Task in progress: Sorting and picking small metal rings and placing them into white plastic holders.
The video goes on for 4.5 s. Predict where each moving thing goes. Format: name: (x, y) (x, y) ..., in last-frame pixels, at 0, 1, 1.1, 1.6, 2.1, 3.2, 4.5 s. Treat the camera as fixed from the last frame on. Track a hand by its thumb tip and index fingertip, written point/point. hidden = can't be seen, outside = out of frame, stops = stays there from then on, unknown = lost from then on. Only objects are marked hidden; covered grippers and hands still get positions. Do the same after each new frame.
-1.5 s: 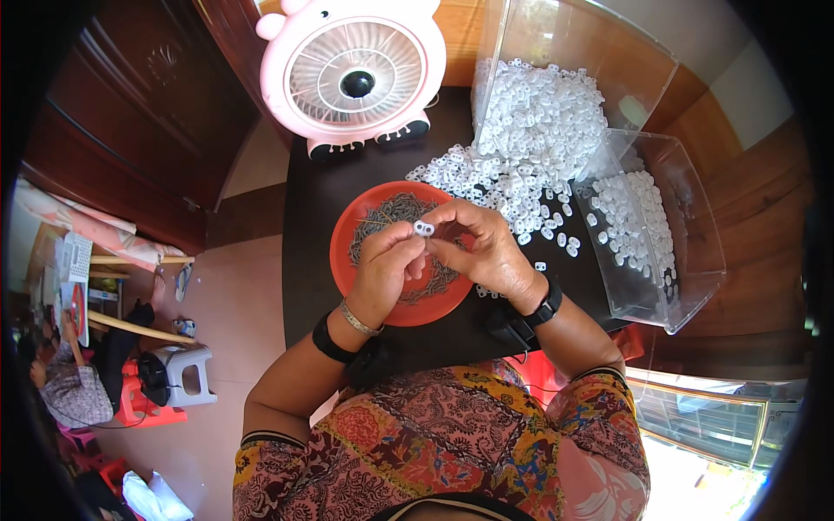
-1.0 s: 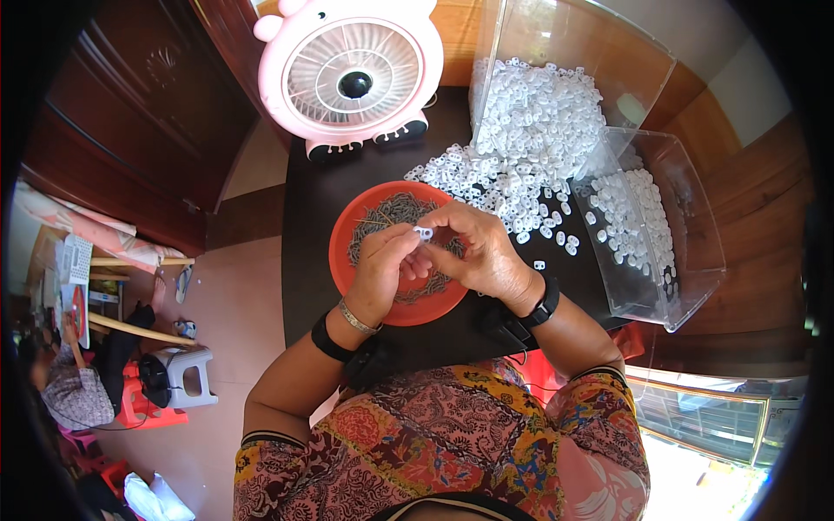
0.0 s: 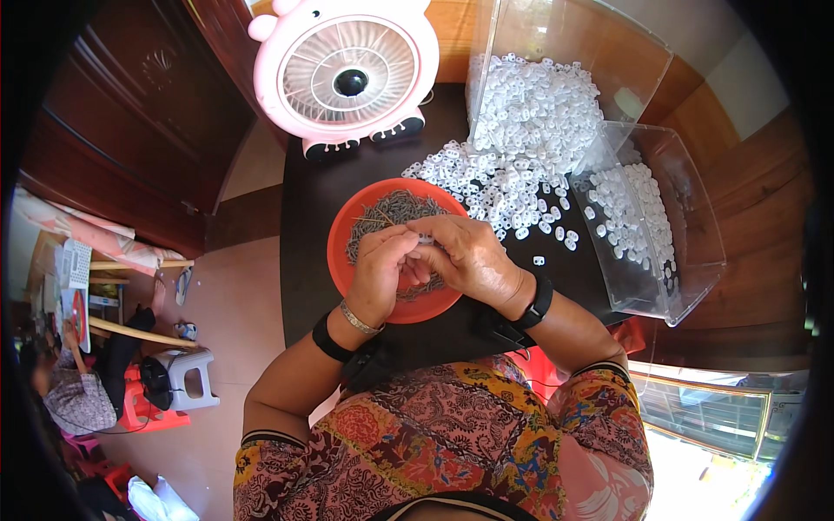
left hand: (408, 232)/(429, 247) (398, 224)/(422, 237) (398, 223)/(421, 237) (396, 220)/(418, 235) (404, 215)/(424, 229) (384, 210)/(407, 222) (391, 215)/(412, 230)
right hand: (418, 253)/(417, 229) (671, 145)/(703, 120) (673, 165)/(716, 133) unknown

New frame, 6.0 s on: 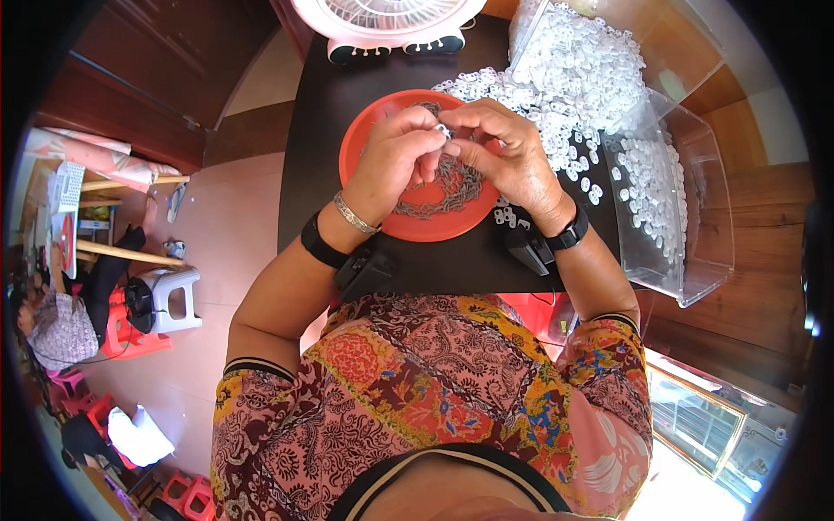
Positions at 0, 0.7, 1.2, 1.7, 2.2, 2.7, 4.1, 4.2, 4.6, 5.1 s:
white plastic holder: (443, 132) (431, 121) (428, 123) (435, 130) (442, 139) (441, 138) (446, 140) (446, 140) (442, 137) (438, 133)
small metal pin: hidden (437, 156) (437, 156) (442, 142) (448, 143) (447, 142) hidden hidden hidden hidden
left hand: (438, 133)/(438, 148) (426, 122)/(431, 133) (425, 129)/(428, 133) (430, 135)/(432, 146) (440, 145)/(434, 156) (438, 145)/(435, 157) (441, 142)/(446, 153) (439, 141)/(444, 152) (435, 137)/(441, 150) (431, 132)/(436, 144)
right hand: (451, 149)/(444, 125) (454, 158)/(450, 154) (447, 156)/(444, 156) (450, 150)/(450, 149) (454, 150)/(450, 145) (454, 148)/(453, 143) (455, 136)/(453, 146) (456, 135)/(452, 146) (453, 137)/(452, 150) (450, 141)/(446, 146)

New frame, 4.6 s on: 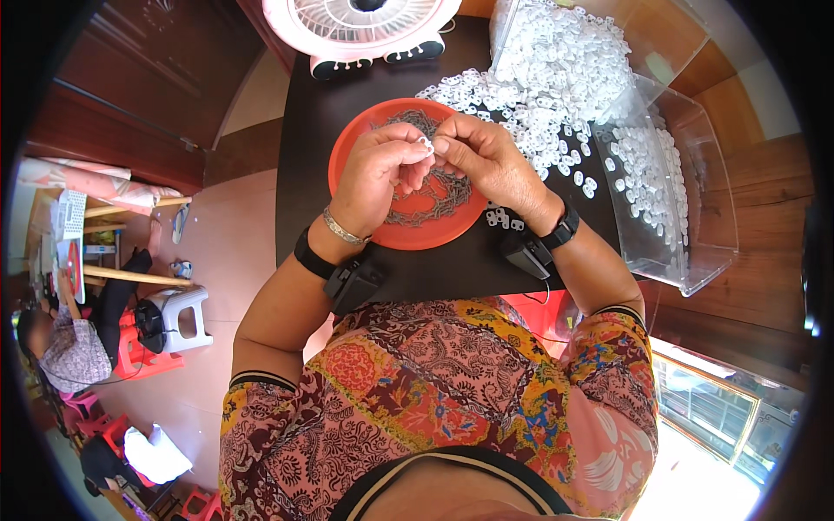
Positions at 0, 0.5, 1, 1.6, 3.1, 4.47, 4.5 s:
white plastic holder: (426, 145) (421, 140) (434, 153) (422, 142) (443, 162) (449, 166) (448, 166)
left hand: (419, 145)/(426, 157) (414, 141)/(420, 151) (427, 153)/(432, 164) (415, 142)/(423, 154) (439, 168)/(438, 172) (443, 171)/(446, 174) (443, 170)/(447, 174)
right hand: (437, 143)/(437, 156) (434, 148)/(431, 153) (440, 139)/(446, 153) (436, 145)/(436, 156) (440, 147)/(443, 165) (442, 151)/(449, 170) (442, 150)/(449, 170)

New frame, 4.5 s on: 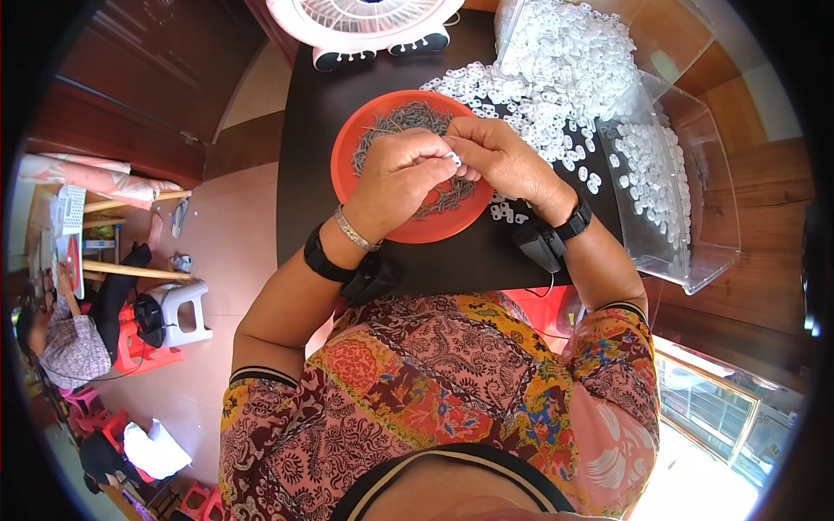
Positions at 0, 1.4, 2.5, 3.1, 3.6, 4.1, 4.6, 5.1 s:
white plastic holder: (453, 159) (440, 140) (439, 141) (438, 144) (432, 143) (427, 132) (430, 133) (434, 138)
left hand: (448, 163)/(451, 167) (435, 142)/(441, 154) (436, 142)/(440, 155) (436, 146)/(438, 158) (433, 149)/(433, 163) (426, 132)/(429, 150) (429, 137)/(429, 151) (433, 141)/(432, 157)
right hand: (447, 143)/(453, 163) (447, 139)/(448, 147) (453, 126)/(450, 138) (446, 131)/(447, 143) (441, 137)/(447, 146) (483, 97)/(477, 102) (519, 141)/(522, 134) (514, 148)/(518, 139)

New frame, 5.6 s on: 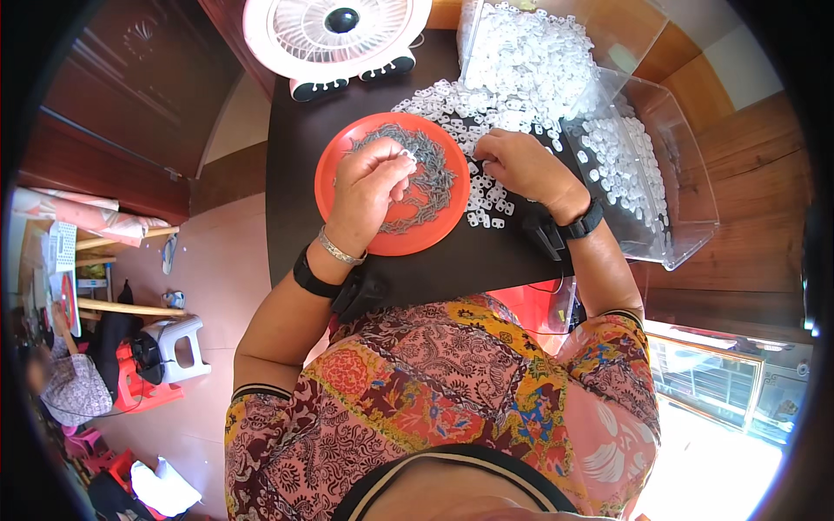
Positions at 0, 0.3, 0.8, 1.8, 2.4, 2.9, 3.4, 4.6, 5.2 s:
white oval plastic holder cover: hidden (464, 147) (414, 150) (420, 149) (421, 153) (424, 154) (420, 163) (412, 152) (409, 157)
right hand: (490, 165)/(484, 155) (476, 152)/(469, 145) (425, 150)/(420, 145) (430, 141)/(415, 137) (428, 147)/(414, 142) (431, 148)/(415, 144) (426, 158)/(411, 152) (418, 175)/(412, 145) (412, 180)/(409, 148)

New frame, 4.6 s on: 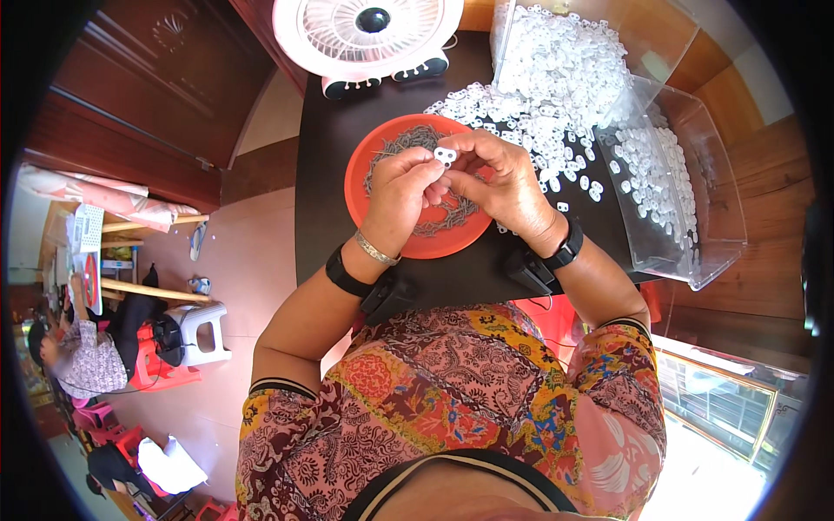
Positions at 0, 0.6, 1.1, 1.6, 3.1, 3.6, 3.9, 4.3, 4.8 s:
white oval plastic holder cover: (444, 155) (441, 160) (443, 166) (444, 166) (442, 174) (438, 174) (435, 171) (428, 164) (409, 143)
left hand: (436, 163)/(444, 178) (434, 160)/(445, 172) (431, 159)/(445, 172) (439, 169)/(443, 181) (427, 172)/(436, 182) (426, 171)/(429, 184) (422, 168)/(426, 176) (426, 165)/(426, 178) (411, 149)/(412, 159)
right hand: (449, 178)/(444, 148) (443, 183)/(441, 151) (443, 182)/(439, 151) (445, 184)/(437, 153) (436, 199)/(436, 163) (433, 200)/(436, 165) (438, 190)/(436, 171) (438, 189)/(433, 166) (446, 191)/(441, 182)

